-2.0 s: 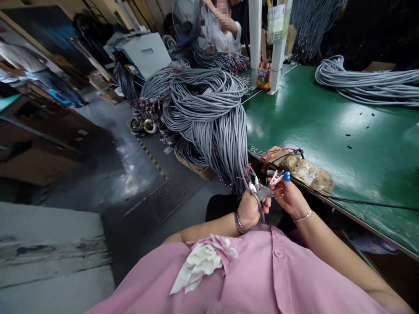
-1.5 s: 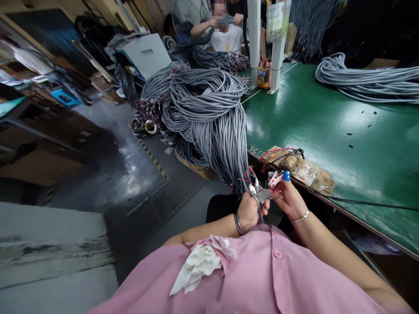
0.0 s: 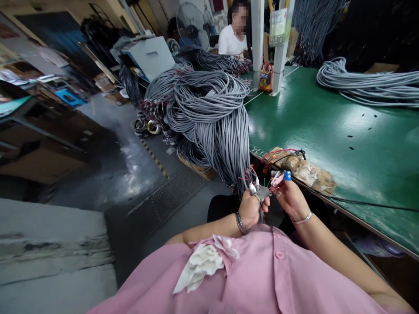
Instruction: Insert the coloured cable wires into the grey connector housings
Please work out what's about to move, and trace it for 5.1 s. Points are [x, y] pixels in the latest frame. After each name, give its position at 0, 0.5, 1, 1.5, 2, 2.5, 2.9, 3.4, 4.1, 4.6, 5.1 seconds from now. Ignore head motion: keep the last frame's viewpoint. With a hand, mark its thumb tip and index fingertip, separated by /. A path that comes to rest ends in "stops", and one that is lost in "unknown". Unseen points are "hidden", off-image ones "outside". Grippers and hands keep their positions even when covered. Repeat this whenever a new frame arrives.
grey cable ends with coloured wires: [255, 190] [251, 194] [255, 197] [254, 197] [258, 199] [257, 198] [255, 198] [256, 190] [256, 192] [252, 188] [254, 191]
left hand: [268, 188]/[268, 195] [263, 193]/[262, 199] [267, 198]/[266, 206] [267, 200]/[265, 209] [269, 201]/[267, 209] [268, 200]/[267, 208] [268, 201]/[266, 206] [268, 190]/[269, 196] [268, 193]/[268, 200] [264, 186]/[265, 194] [266, 189]/[265, 198]
right hand: [287, 173]/[277, 178] [284, 184]/[274, 191] [273, 195]/[273, 197] [282, 188]/[280, 194] [270, 196]/[270, 199] [275, 196]/[275, 198] [295, 181]/[285, 188] [286, 178]/[278, 185] [291, 173]/[277, 180] stops

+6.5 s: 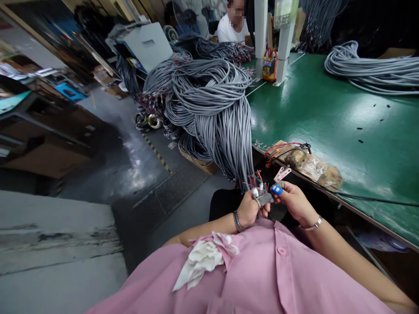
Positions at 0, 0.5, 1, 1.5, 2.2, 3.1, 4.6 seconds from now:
grey cable ends with coloured wires: [258, 193] [253, 191] [256, 192] [255, 189] [259, 187] [259, 183] [261, 199]
left hand: [271, 195]/[271, 202] [264, 191]/[266, 199] [267, 192]/[272, 201] [268, 188]/[267, 196] [273, 187]/[272, 194] [273, 181]/[271, 189] [276, 204]/[277, 206]
right hand: [273, 189]/[275, 193] [281, 189]/[278, 190] [274, 190]/[274, 192] [294, 172]/[279, 178] [294, 169]/[280, 175] [290, 170]/[282, 173] [283, 199]/[281, 199]

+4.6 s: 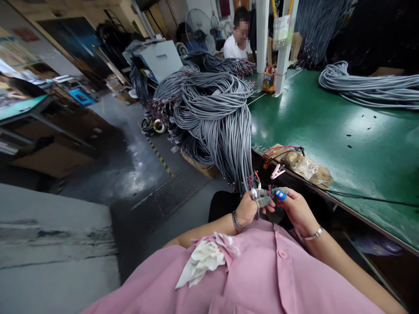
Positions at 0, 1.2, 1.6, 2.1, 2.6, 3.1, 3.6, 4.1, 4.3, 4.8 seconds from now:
grey cable ends with coloured wires: [257, 194] [230, 186] [237, 186] [238, 184] [243, 185] [252, 193] [256, 192] [253, 189] stops
left hand: [271, 197]/[272, 200] [239, 183]/[242, 183] [241, 183]/[251, 184] [236, 179]/[241, 177] [251, 184]/[251, 189] [266, 198]/[258, 199] [270, 199]/[265, 203] [267, 194]/[265, 203] [262, 188]/[262, 197] [265, 193]/[264, 202]
right hand: [278, 194]/[276, 194] [250, 216]/[251, 216] [257, 213]/[258, 209] [261, 210]/[262, 209] [254, 217]/[255, 214] [261, 193]/[264, 193] [265, 193]/[264, 195] [265, 191]/[265, 193] [266, 188]/[268, 193] [266, 189]/[265, 189]

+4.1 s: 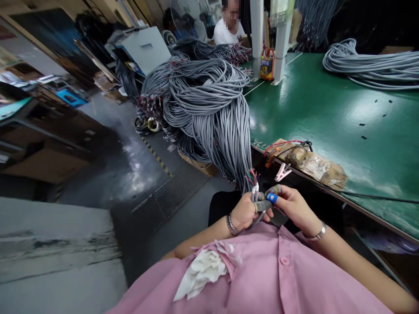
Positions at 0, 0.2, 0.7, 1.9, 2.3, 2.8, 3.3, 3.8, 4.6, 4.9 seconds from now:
grey cable ends with coloured wires: [256, 194] [251, 194] [254, 196] [250, 195] [251, 196] [248, 194] [249, 196] [248, 194] [261, 182] [262, 184]
left hand: [273, 201]/[270, 211] [267, 194]/[267, 203] [269, 199]/[268, 209] [265, 197]/[263, 207] [264, 196]/[263, 206] [261, 195]/[259, 204] [262, 197]/[260, 205] [260, 195]/[259, 202] [279, 187]/[274, 195] [280, 187]/[275, 197]
right hand: [270, 197]/[270, 199] [271, 193]/[273, 198] [271, 195]/[269, 194] [272, 197]/[269, 199] [270, 198]/[273, 202] [271, 200]/[271, 204] [272, 191]/[274, 199] [275, 193]/[277, 199] [297, 166]/[278, 175] [296, 165]/[279, 171]

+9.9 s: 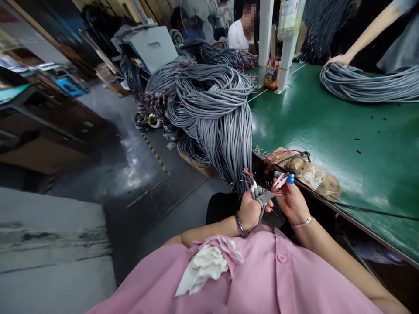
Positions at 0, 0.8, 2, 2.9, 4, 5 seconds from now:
grey cable ends with coloured wires: [255, 191] [257, 200] [258, 203] [253, 200] [261, 187] [258, 192]
left hand: [271, 193]/[269, 199] [272, 205]/[268, 212] [273, 210]/[271, 218] [266, 202]/[266, 210] [274, 195]/[273, 198] [273, 198]/[273, 205]
right hand: [290, 175]/[279, 179] [277, 200]/[276, 204] [269, 203]/[271, 207] [266, 200]/[267, 204] [292, 176]/[279, 182] [290, 181]/[281, 184]

